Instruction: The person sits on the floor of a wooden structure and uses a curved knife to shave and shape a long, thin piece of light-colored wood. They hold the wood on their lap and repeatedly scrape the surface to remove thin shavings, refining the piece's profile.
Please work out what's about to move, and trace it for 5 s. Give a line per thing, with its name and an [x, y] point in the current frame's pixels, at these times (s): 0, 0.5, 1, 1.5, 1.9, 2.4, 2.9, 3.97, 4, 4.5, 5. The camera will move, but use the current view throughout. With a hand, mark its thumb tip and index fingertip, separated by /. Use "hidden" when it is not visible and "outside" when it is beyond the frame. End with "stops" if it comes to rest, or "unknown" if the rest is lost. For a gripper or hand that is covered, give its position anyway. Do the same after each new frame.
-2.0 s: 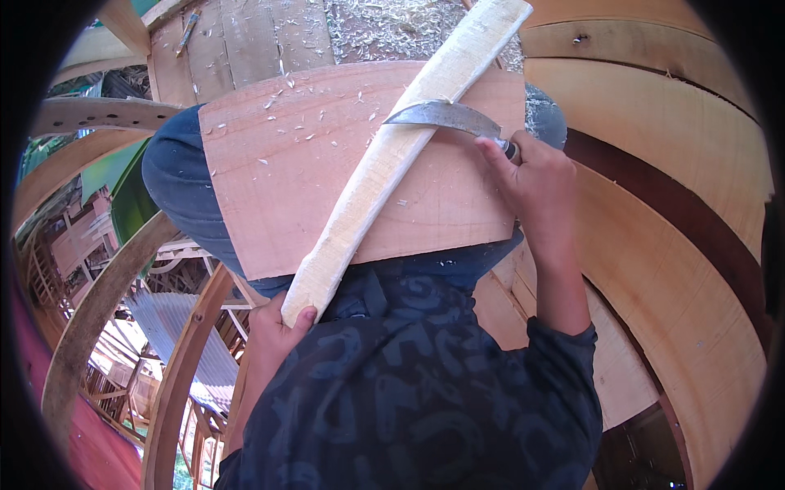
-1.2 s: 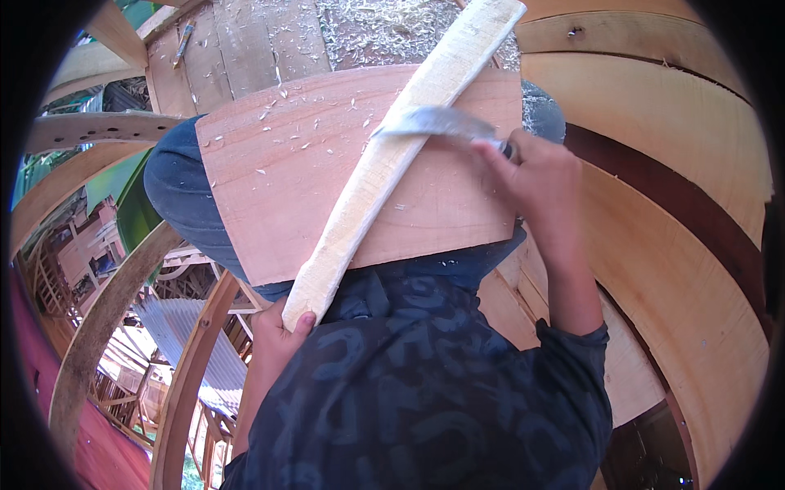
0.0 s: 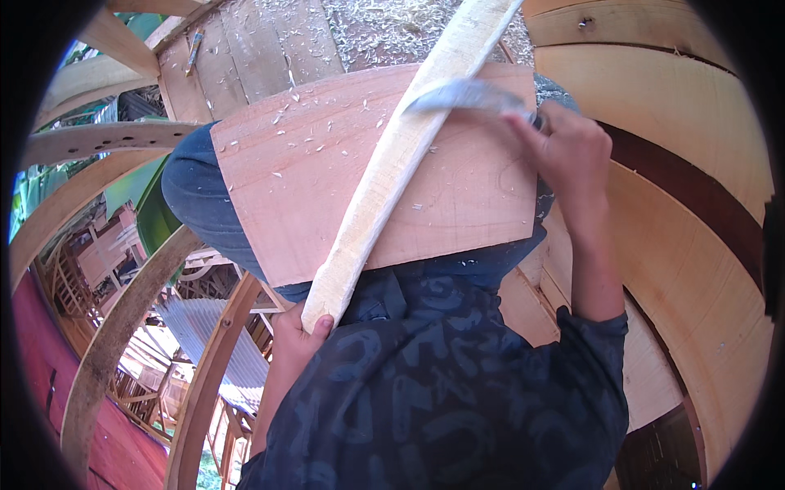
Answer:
curved knife: [481, 97] [437, 144] [467, 94] [476, 95] [541, 56] [450, 125] [438, 143] [488, 111] [496, 106] [471, 116] [508, 70]
right hand: [489, 125]/[542, 144] [474, 149]/[529, 161] [481, 135]/[537, 151] [489, 125]/[542, 140] [528, 93]/[565, 130] [486, 129]/[537, 146] [464, 156]/[522, 163] [494, 144]/[550, 161] [504, 136]/[557, 156] [484, 153]/[538, 169] [500, 119]/[551, 142]

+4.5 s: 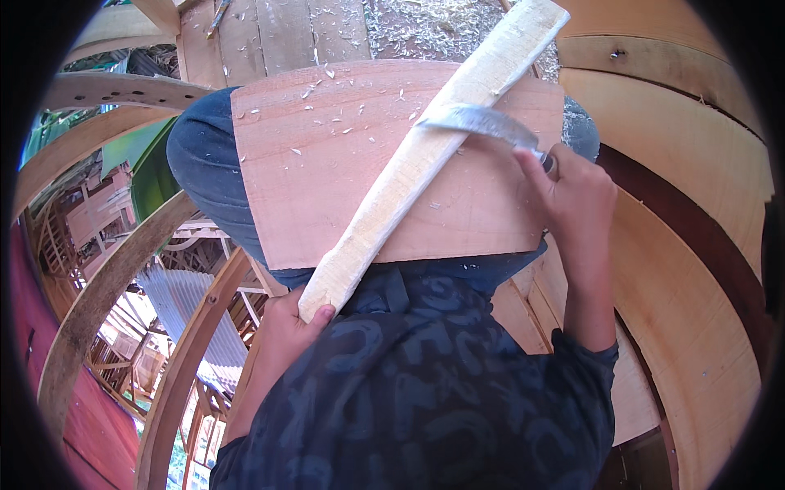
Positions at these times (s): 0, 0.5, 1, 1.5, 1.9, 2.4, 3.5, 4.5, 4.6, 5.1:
curved knife: [494, 124] [537, 85] [556, 109] [428, 195] [455, 166] [482, 149] [531, 133] [524, 114] [521, 118] [515, 106]
long pale wood piece: [423, 152] [421, 153] [428, 152] [417, 159] [417, 158] [431, 160] [441, 174] [430, 167] [432, 164] [420, 159]
left hand: [333, 307]/[319, 297] [332, 308]/[318, 297] [333, 307]/[318, 296] [339, 308]/[329, 301] [342, 304]/[336, 292] [348, 307]/[345, 295] [339, 321]/[336, 309] [335, 323]/[332, 309] [333, 323]/[330, 309] [329, 323]/[325, 311]
right hand: [503, 162]/[551, 185] [522, 131]/[566, 161] [562, 135]/[586, 171] [453, 215]/[493, 220] [465, 188]/[516, 197] [492, 168]/[542, 181] [526, 158]/[567, 182] [511, 154]/[551, 182] [511, 157]/[550, 187] [537, 129]/[566, 166]

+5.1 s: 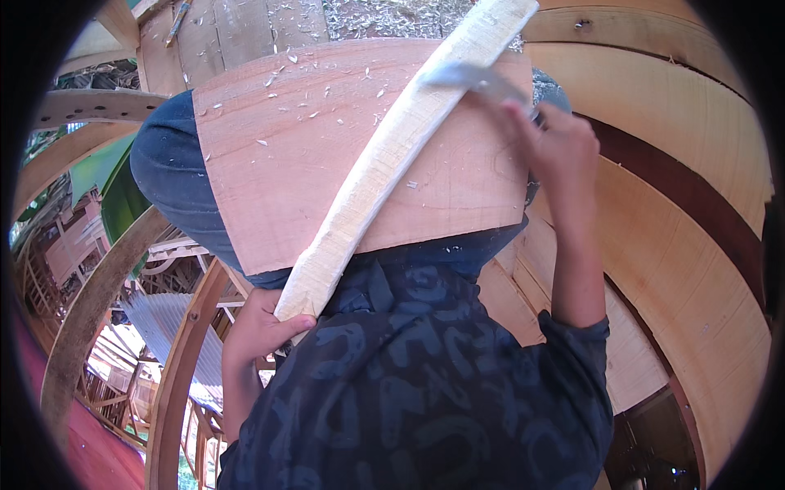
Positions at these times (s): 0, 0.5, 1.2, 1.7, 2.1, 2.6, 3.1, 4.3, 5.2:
curved knife: [488, 82] [460, 115] [460, 123] [565, 79] [564, 91] [575, 103] [564, 97] [467, 124] [404, 162]
long pale wood piece: [392, 145] [385, 150] [362, 136] [406, 122] [406, 122] [406, 122] [406, 122] [406, 122] [368, 125]
clump of wood shavings: [401, 6] [401, 6] [401, 6] [401, 6] [401, 6] [404, 22] outside hidden hidden
left hand: [316, 323]/[309, 310] [306, 328]/[306, 314] [291, 321]/[282, 310] [254, 144]/[230, 99] [374, 26]/outside [395, 20]/[413, 17] unknown
right hand: [513, 102]/[543, 138] [480, 135]/[519, 152] [496, 127]/[521, 149] [555, 96]/[550, 125] [544, 98]/[549, 125] [549, 109]/[554, 135] [547, 102]/[550, 126] [493, 148]/[505, 163] [428, 187]/[458, 192]

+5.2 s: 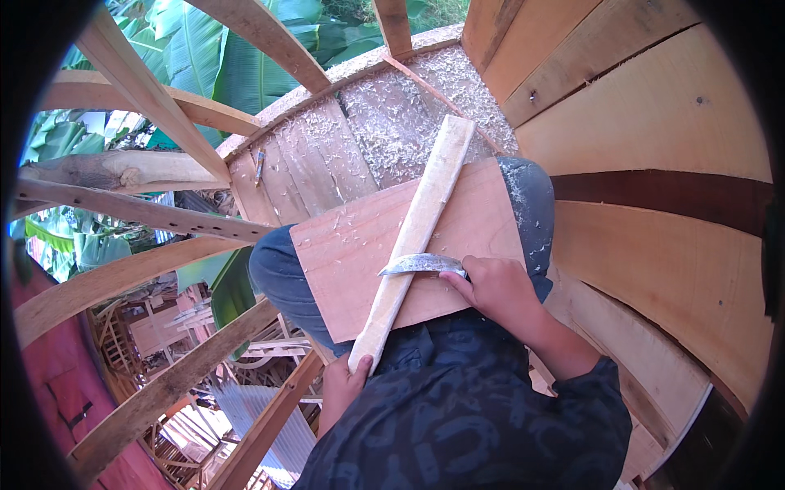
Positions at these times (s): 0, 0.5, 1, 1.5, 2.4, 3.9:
curved knife: [429, 263] [519, 172] [460, 218] [472, 196] [462, 218] [479, 193]
long pale wood piece: [412, 240] [412, 249] [420, 245] [423, 241] [427, 255] [426, 259]
left hand: [369, 356]/[360, 363] [371, 359]/[358, 367] [375, 356]/[363, 363] [374, 356]/[360, 363] [365, 363]/[374, 373] [361, 360]/[373, 378]
right hand: [447, 277]/[475, 275] [516, 196]/[545, 214] [474, 227]/[509, 230] [482, 208]/[516, 216] [472, 232]/[511, 234] [491, 198]/[527, 206]

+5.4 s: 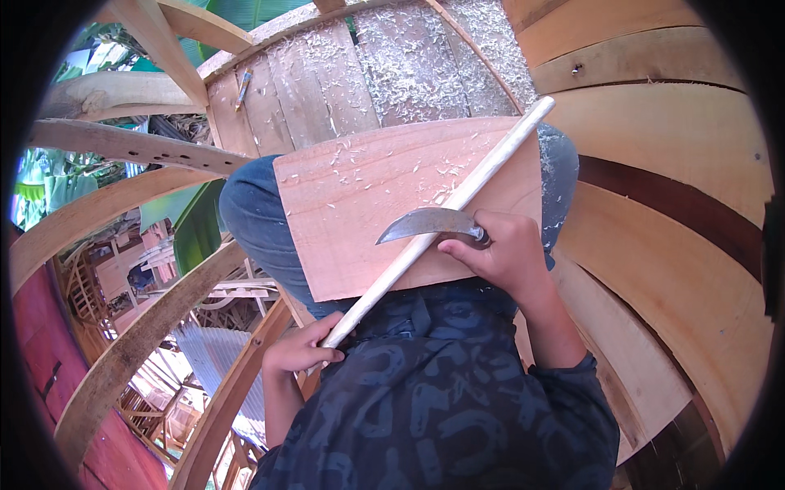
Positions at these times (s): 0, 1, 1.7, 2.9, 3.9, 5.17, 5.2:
curved knife: [437, 222] [526, 59] [529, 76] [490, 104] [483, 111] [550, 45] [539, 63]
long pale wood piece: [442, 218] [429, 193] [443, 191] [438, 190] [437, 192] [443, 198] [444, 198]
left hand: [341, 361]/[353, 333] [392, 328]/[392, 319] [392, 328]/[391, 312] [390, 330]/[385, 318] [391, 336]/[386, 324] [384, 338]/[373, 323] [385, 337]/[374, 322]
right hand: [440, 246]/[480, 237] [543, 98]/[555, 107] [543, 109]/[552, 115] [520, 117]/[528, 118] [514, 120]/[519, 120] [562, 82]/[567, 91] [552, 92]/[558, 100]

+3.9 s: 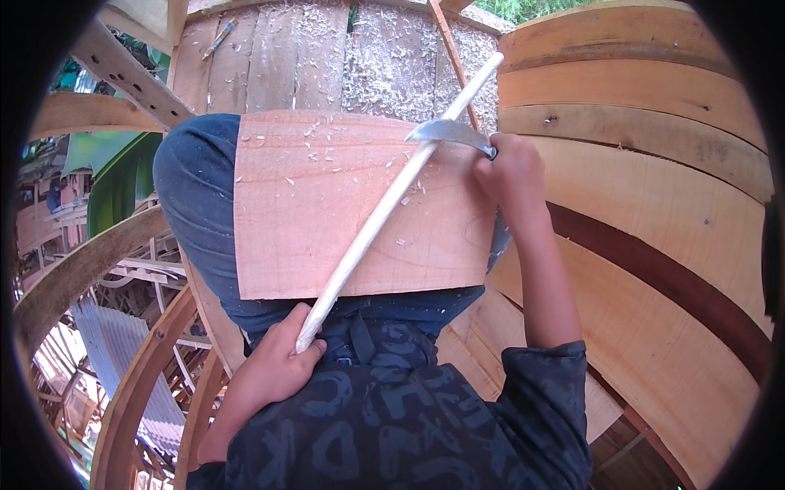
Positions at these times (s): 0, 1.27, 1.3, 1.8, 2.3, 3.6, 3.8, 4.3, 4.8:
curved knife: [455, 132] [538, 93] [522, 104] [454, 181] [479, 141] [422, 161] [453, 130] [395, 166] [443, 120]
long pale wood piece: [392, 198] [393, 206] [394, 206] [400, 210] [402, 200] [393, 190] [382, 183] [365, 180] [363, 173]
left hand: [319, 346]/[314, 332] [309, 347]/[297, 329] [310, 346]/[298, 328] [324, 337]/[297, 319] [326, 334]/[305, 318] [319, 331]/[304, 311] [314, 330]/[299, 306] [298, 335]/[287, 311] [297, 335]/[286, 324]
right hand: [484, 148]/[486, 149] [537, 127]/[537, 135] [526, 133]/[527, 141] [483, 186]/[490, 193] [506, 156]/[510, 156] [472, 168]/[480, 173] [483, 159]/[491, 164] [460, 163]/[461, 169] [473, 151]/[473, 154]

